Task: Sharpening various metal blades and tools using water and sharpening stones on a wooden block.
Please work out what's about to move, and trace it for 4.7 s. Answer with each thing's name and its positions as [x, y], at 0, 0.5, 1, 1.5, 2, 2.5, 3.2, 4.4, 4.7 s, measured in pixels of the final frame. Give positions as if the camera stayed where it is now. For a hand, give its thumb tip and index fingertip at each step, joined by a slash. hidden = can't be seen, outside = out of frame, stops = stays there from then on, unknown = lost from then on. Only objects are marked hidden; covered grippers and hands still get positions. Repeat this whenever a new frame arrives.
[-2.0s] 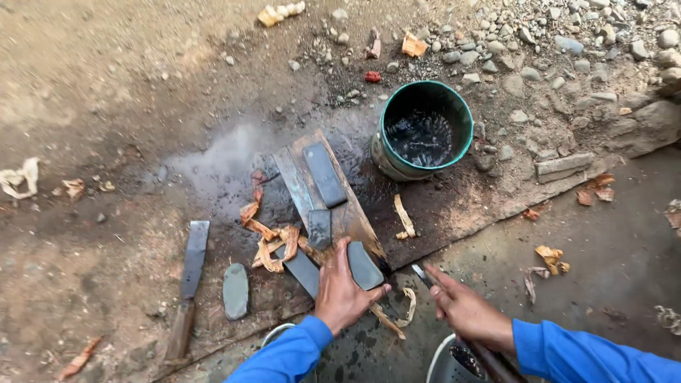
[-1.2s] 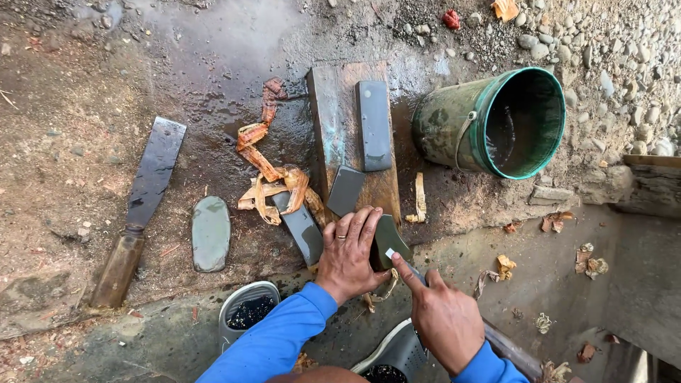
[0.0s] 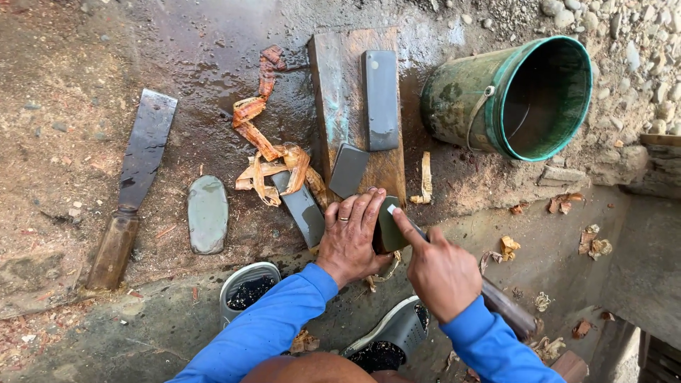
narrow chisel with dark wooden handle: [462, 271] [464, 309] [463, 272] [465, 315] [464, 275] [462, 316] [463, 306] [465, 316] [465, 302]
right hand: [422, 257]/[400, 220] [423, 274]/[401, 234] [423, 256]/[402, 218] [427, 276]/[403, 235] [426, 257]/[406, 219] [424, 278]/[403, 235] [422, 281]/[398, 235] [422, 277]/[400, 231] [423, 267]/[403, 223]

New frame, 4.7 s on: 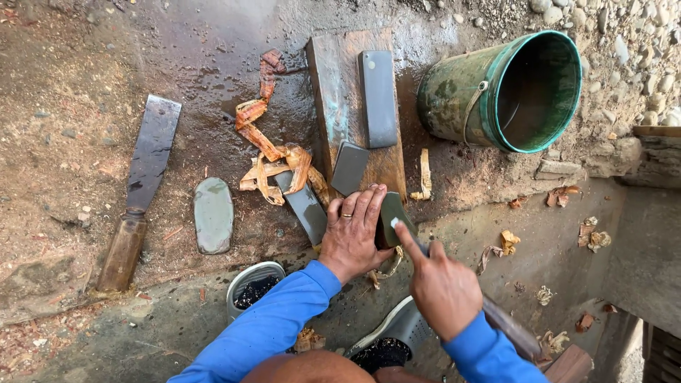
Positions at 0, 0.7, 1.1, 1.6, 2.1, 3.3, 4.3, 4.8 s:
narrow chisel with dark wooden handle: [466, 289] [465, 301] [466, 292] [463, 275] [465, 289] [455, 264] [418, 277] [415, 269]
left hand: [394, 243]/[381, 186] [392, 242]/[380, 185] [393, 243]/[381, 185] [393, 243]/[378, 185] [392, 242]/[379, 185] [398, 264]/[369, 190] [405, 247]/[392, 226] [403, 239]/[380, 182]
right hand: [424, 257]/[403, 215] [422, 264]/[401, 222] [425, 266]/[400, 222] [423, 255]/[402, 211] [424, 270]/[397, 224] [436, 238]/[425, 200] [408, 261]/[405, 237] [405, 252]/[408, 252]

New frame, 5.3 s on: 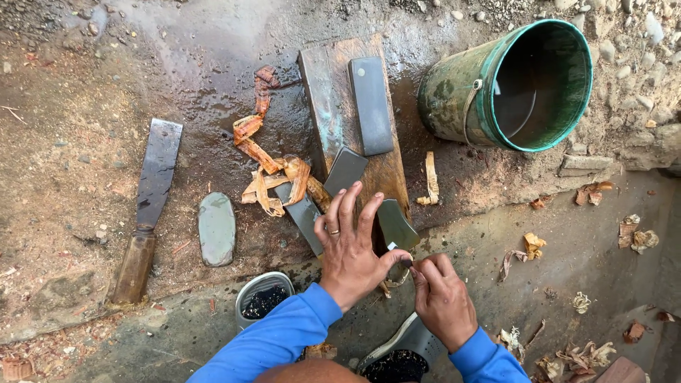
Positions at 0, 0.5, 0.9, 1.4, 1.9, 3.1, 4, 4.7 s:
narrow chisel with dark wooden handle: [424, 283] [395, 323] [355, 356] [361, 361] [380, 310] outside outside outside
wide chisel with brown wooden handle: [148, 214] [148, 214] [148, 214] [148, 214] [148, 214] [148, 214] [148, 214] [133, 235]
dark green curved sharpening stone: [396, 224] [396, 224] [396, 224] [396, 224] [396, 224] [396, 224] [393, 246] [351, 141]
left hand: [412, 254]/[380, 193] [406, 267]/[399, 229] [374, 271]/[358, 236] [381, 291]/[365, 265] [354, 263]/[368, 262] [141, 291]/[157, 271] [104, 298]/[48, 285] [157, 282]/[168, 262]
right hand: [416, 263]/[419, 263] [405, 271]/[403, 268] [377, 270]/[375, 267] [378, 285]/[377, 280] [377, 276]/[378, 269] [338, 293]/[346, 263] [381, 258]/[413, 226] [339, 158]/[373, 127]

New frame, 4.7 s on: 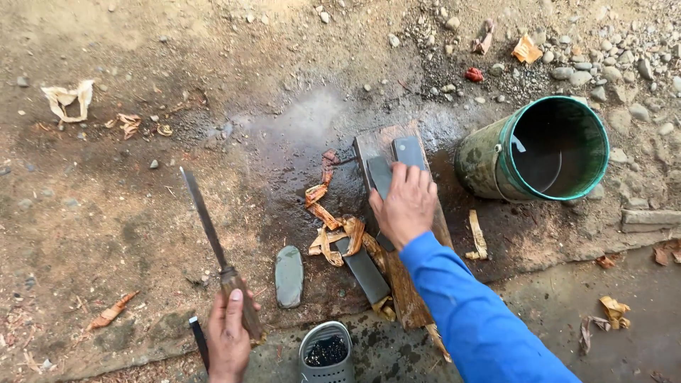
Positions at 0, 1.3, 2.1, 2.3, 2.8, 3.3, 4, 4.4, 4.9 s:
wide chisel with brown wooden handle: [221, 261] [400, 272] [356, 284] [382, 276] [474, 298] [479, 286] [494, 310] [490, 297] [607, 190]
dark green curved sharpening stone: [381, 179] [389, 155] stops
long rectangular gray and teal whetstone: [411, 162] [411, 162] [441, 253] [447, 248] [442, 234] stops
left hand: [237, 295]/[243, 284] [384, 317]/[374, 289] [364, 316]/[349, 292] [387, 315]/[378, 291] [447, 284]/[428, 244] [453, 271]/[439, 240] [439, 278]/[447, 267] [440, 271]/[448, 261] [449, 281]/[448, 267]
right hand: [373, 193]/[398, 168] [513, 124]/[515, 137] [462, 259]/[453, 251] [460, 254]/[467, 242] [491, 282]/[462, 306] [466, 294]/[469, 258] [474, 304]/[471, 267] [470, 291]/[469, 257] [574, 201]/[578, 164]

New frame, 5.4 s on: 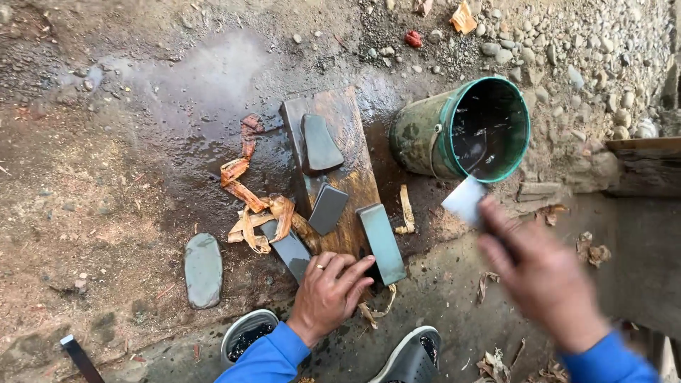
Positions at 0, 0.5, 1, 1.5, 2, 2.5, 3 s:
wide chisel with brown wooden handle: [500, 234] [425, 264] [431, 307] [427, 272] [428, 298] [424, 279] [429, 301]
left hand: [371, 283]/[370, 261] [379, 251]/[389, 234] [381, 270]/[397, 256] [377, 255]/[392, 241] [381, 266]/[396, 256] [378, 254]/[397, 248] [385, 267]/[401, 259]
right hand: [480, 246]/[482, 201] [406, 268]/[405, 232] [412, 297]/[411, 258] [410, 274]/[410, 236] [413, 288]/[413, 249] [413, 281]/[417, 247] [416, 295]/[418, 256]

